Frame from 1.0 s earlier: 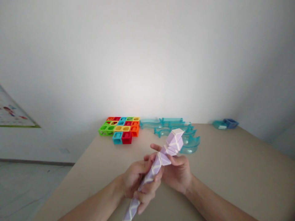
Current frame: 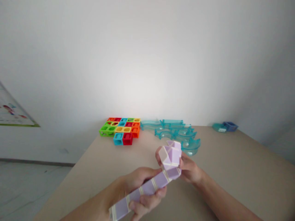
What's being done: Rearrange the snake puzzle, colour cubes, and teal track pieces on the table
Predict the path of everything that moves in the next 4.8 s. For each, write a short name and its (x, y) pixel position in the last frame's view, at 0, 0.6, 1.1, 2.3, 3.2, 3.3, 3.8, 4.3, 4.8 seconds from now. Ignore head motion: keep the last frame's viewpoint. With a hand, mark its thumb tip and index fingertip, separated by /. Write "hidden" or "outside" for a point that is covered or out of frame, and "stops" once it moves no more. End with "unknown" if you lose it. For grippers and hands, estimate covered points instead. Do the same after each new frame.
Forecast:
purple and white snake puzzle: (157, 182) (153, 174) (153, 183) (148, 176) (148, 182) (148, 183) (158, 183) (152, 170) (154, 172)
left hand: (163, 170)/(159, 195) (161, 156)/(158, 165) (161, 163)/(168, 178) (157, 158)/(163, 176) (164, 163)/(165, 173) (164, 163)/(165, 172) (162, 169)/(169, 186) (156, 155)/(163, 163) (159, 158)/(165, 159)
right hand: (178, 161)/(163, 159) (159, 148)/(160, 157) (160, 152)/(158, 167) (165, 146)/(158, 154) (161, 152)/(160, 158) (165, 153)/(161, 157) (185, 164)/(175, 153) (176, 160)/(169, 143) (170, 142)/(161, 146)

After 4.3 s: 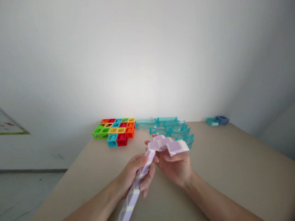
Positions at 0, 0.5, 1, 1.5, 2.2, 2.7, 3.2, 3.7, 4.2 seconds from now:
purple and white snake puzzle: (144, 170) (147, 171) (150, 174) (148, 183) (140, 178) (138, 149) (138, 148) (136, 147) (134, 148)
left hand: (148, 155)/(156, 162) (151, 157)/(158, 158) (150, 156)/(159, 174) (157, 166)/(149, 174) (151, 159)/(155, 177) (152, 157)/(153, 165) (145, 148)/(146, 164) (145, 148)/(147, 157) (150, 158)/(148, 156)
right hand: (168, 158)/(160, 141) (163, 140)/(154, 145) (160, 147)/(156, 141) (151, 151)/(155, 156) (154, 158)/(149, 151) (154, 144)/(151, 153) (154, 152)/(152, 149) (152, 153)/(149, 157) (155, 144)/(151, 163)

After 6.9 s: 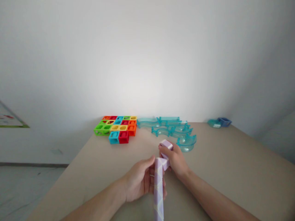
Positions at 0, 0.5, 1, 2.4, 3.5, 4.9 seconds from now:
purple and white snake puzzle: (159, 174) (147, 178) (153, 176) (132, 154) (133, 146) (135, 141)
left hand: (159, 162)/(164, 175) (153, 156)/(158, 169) (157, 156)/(158, 168) (155, 155)/(155, 154) (147, 145)/(144, 148) (153, 153)/(149, 150)
right hand: (159, 147)/(161, 150) (160, 152)/(164, 155) (159, 143)/(159, 147) (159, 144)/(158, 152) (153, 153)/(151, 154) (156, 146)/(154, 154)

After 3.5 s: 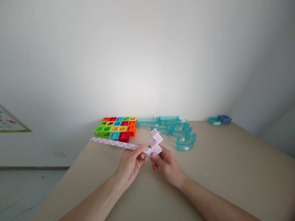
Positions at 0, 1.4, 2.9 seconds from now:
purple and white snake puzzle: (132, 147) (134, 142) (161, 164)
left hand: (145, 145)/(143, 148) (152, 152)/(148, 150) (155, 154)/(159, 158)
right hand: (152, 153)/(150, 154) (154, 145)/(153, 154) (160, 145)/(149, 144)

